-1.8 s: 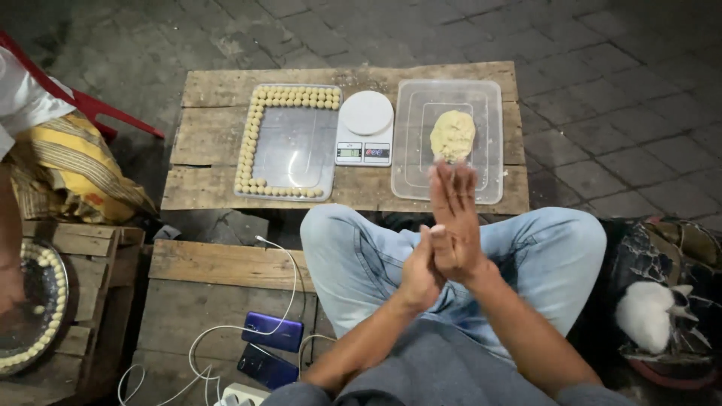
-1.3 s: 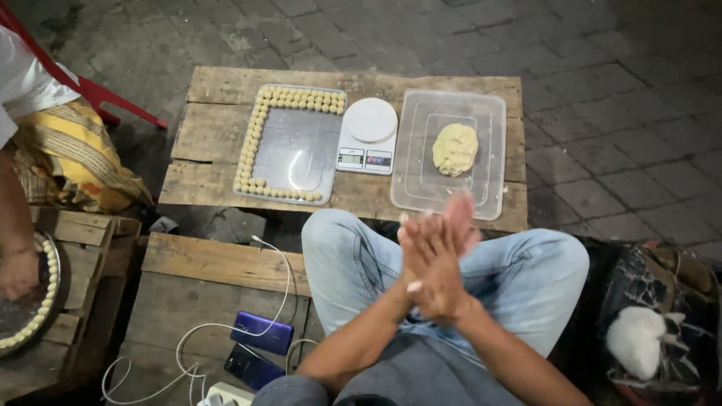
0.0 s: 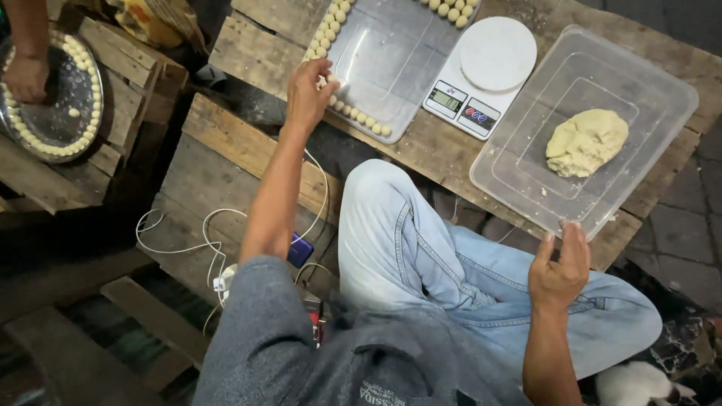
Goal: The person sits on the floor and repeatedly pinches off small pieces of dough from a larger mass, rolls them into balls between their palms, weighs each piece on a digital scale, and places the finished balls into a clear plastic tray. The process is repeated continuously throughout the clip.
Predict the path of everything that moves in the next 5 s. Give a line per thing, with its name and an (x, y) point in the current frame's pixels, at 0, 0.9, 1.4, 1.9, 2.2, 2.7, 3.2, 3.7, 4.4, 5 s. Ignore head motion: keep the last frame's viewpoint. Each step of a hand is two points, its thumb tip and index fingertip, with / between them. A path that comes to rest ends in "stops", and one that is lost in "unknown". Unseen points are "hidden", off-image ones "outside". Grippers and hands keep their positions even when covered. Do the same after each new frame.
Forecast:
small yellow dough ball: (323, 81) hidden hidden (337, 90) stops
small yellow dough ball: hidden hidden hidden hidden hidden hidden (588, 172) (581, 200) (554, 111) (533, 69)
left hand: (336, 83)/(329, 63) (331, 88)/(334, 85) (391, 88)/(384, 55) (518, 217)/(537, 190) (509, 213)/(532, 192) (514, 208)/(532, 191) (519, 204)/(530, 191) (543, 207)/(542, 186) (524, 115)/(521, 104) (526, 131)/(522, 125)
right hand: (552, 236)/(567, 224) (551, 230)/(552, 222) (562, 227)/(567, 224) (570, 185)/(593, 186) (555, 164)/(588, 156) (558, 162)/(575, 158) (563, 169)/(575, 163) (569, 195)/(576, 188) (601, 209)/(571, 187) (585, 202)/(571, 190)

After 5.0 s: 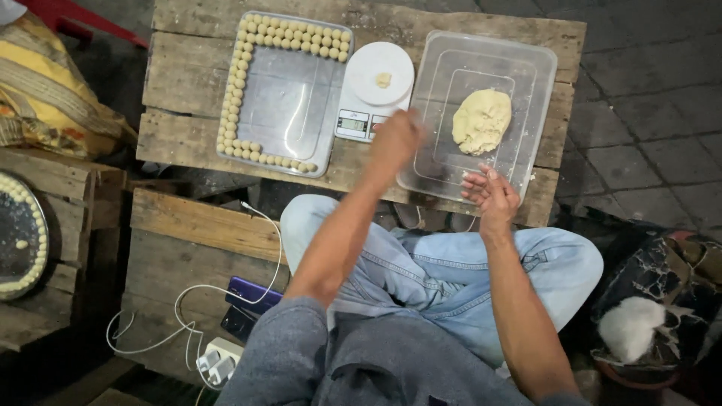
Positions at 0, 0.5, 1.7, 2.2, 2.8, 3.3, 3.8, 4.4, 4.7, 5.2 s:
small yellow dough ball: (384, 80) (384, 80) hidden (458, 181) (459, 184) (442, 178) (469, 172) (454, 163) (469, 157) hidden
left hand: (421, 130)/(418, 126) outside (459, 143)/(462, 138) (474, 186)/(476, 171) (471, 173)/(473, 172) (468, 171)/(464, 189) (473, 165)/(478, 165) (467, 159)/(466, 162) (476, 156)/(477, 160) (439, 138)/(485, 149)
right hand: (491, 173)/(479, 166) (491, 175)/(484, 169) (480, 173)/(488, 162) (487, 183)/(490, 180) (490, 181)/(491, 168) (458, 180)/(460, 176) (490, 173)/(496, 172) (458, 171)/(461, 166) (477, 169)/(486, 164) (429, 200)/(440, 164)

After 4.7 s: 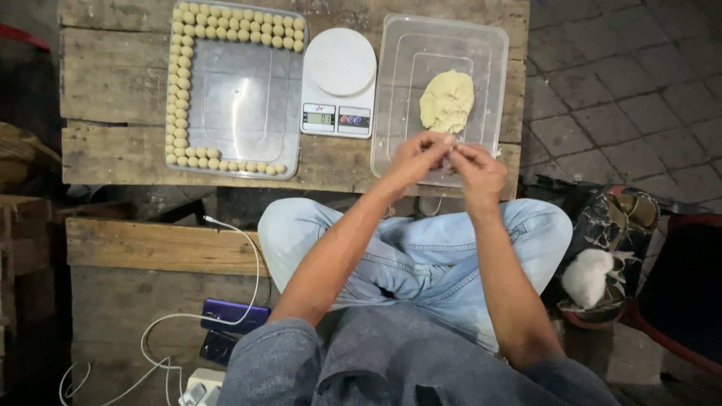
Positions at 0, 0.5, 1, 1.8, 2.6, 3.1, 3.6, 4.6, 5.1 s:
small yellow dough ball: (450, 140) hidden hidden hidden (203, 151) hidden hidden (224, 155) (224, 155)
left hand: (450, 138)/(450, 142) (416, 123)/(462, 130) (432, 183)/(462, 190) (403, 182)/(421, 177) (218, 149)/(208, 141) (220, 158)/(217, 143) (207, 177)/(216, 148) (416, 185)/(421, 160) (415, 175)/(426, 162)
right hand: (451, 151)/(459, 145) (415, 187)/(422, 150) (433, 196)/(432, 143) (398, 238)/(399, 185) (460, 199)/(455, 181) (454, 199)/(446, 187) (454, 197)/(447, 189) (456, 121)/(476, 109) (458, 104)/(470, 94)

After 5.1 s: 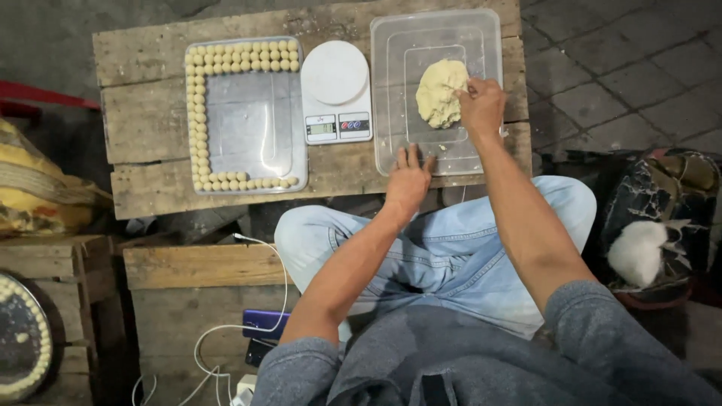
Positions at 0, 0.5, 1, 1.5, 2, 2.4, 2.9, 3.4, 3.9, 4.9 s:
small yellow dough ball: hidden hidden (450, 146) (452, 145) (452, 144) (440, 133) (345, 77) stops
left hand: (422, 172)/(431, 157) (422, 174)/(433, 157) (421, 174)/(433, 157) outside (453, 304)/(463, 278) (444, 147)/(442, 123) (341, 82)/(340, 82) (439, 93)/(434, 76) (436, 104)/(441, 76) (423, 73)/(425, 64)
right hand: (457, 94)/(467, 82) (463, 104)/(466, 104) (449, 150)/(450, 141) (459, 149)/(458, 136) (465, 150)/(462, 140) (488, 135)/(455, 125) (490, 58)/(483, 49) (454, 81)/(462, 67) (458, 82)/(460, 73) (461, 78)/(456, 78)

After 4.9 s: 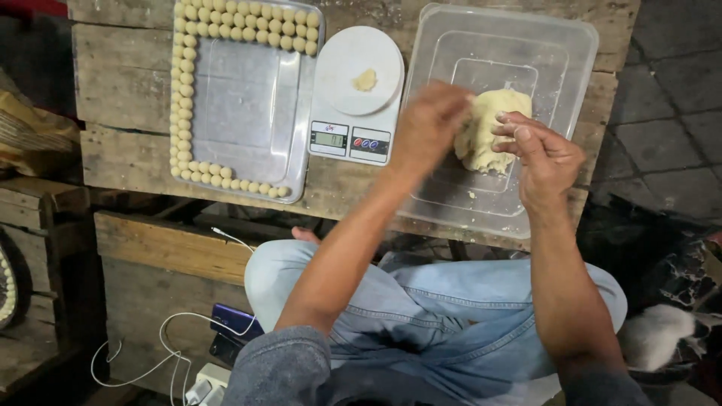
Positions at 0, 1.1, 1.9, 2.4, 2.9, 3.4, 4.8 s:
small yellow dough ball: (364, 80) (490, 130) (494, 142) (499, 132) (496, 135) (501, 143) hidden
left hand: (470, 111)/(475, 99) (488, 130)/(490, 118) (491, 137)/(492, 127) (512, 131)/(501, 127) (495, 137)/(494, 129) (510, 132)/(506, 159) (407, 166)/(469, 104)
right hand: (519, 128)/(511, 125) (498, 137)/(503, 129) (501, 148)/(508, 138) (505, 136)/(516, 131) (505, 142)/(512, 132) (498, 144)/(510, 137) (398, 245)/(409, 171)

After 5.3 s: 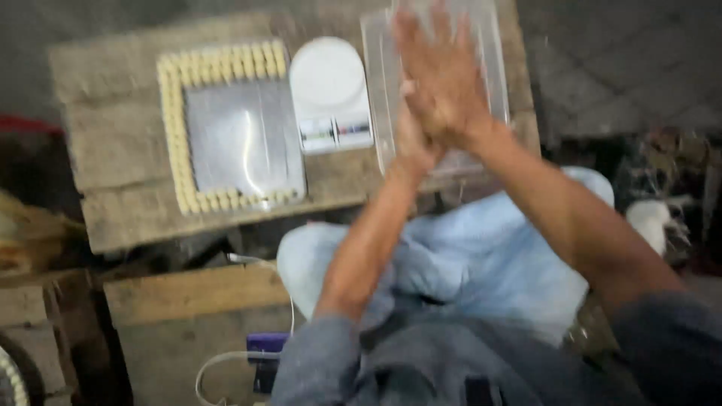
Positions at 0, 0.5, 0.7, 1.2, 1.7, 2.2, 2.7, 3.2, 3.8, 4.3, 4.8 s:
small yellow dough ball: hidden hidden hidden hidden hidden hidden (292, 175) (188, 217) (230, 210) hidden hidden
left hand: (434, 126)/(443, 95) (374, 113)/(410, 55) (372, 108)/(415, 54) (387, 99)/(416, 70) (398, 111)/(407, 101) (408, 109)/(407, 97) (298, 170)/(286, 158) (200, 218)/(185, 213) (239, 210)/(233, 198) (248, 214)/(247, 204) (242, 226)/(247, 203)
right hand: (398, 120)/(393, 58) (383, 167)/(366, 105) (387, 143)/(375, 79) (384, 136)/(370, 72) (388, 139)/(370, 86) (489, 122)/(480, 77) (451, 216)/(457, 195) (453, 218)/(455, 205) (446, 218)/(444, 208) stops

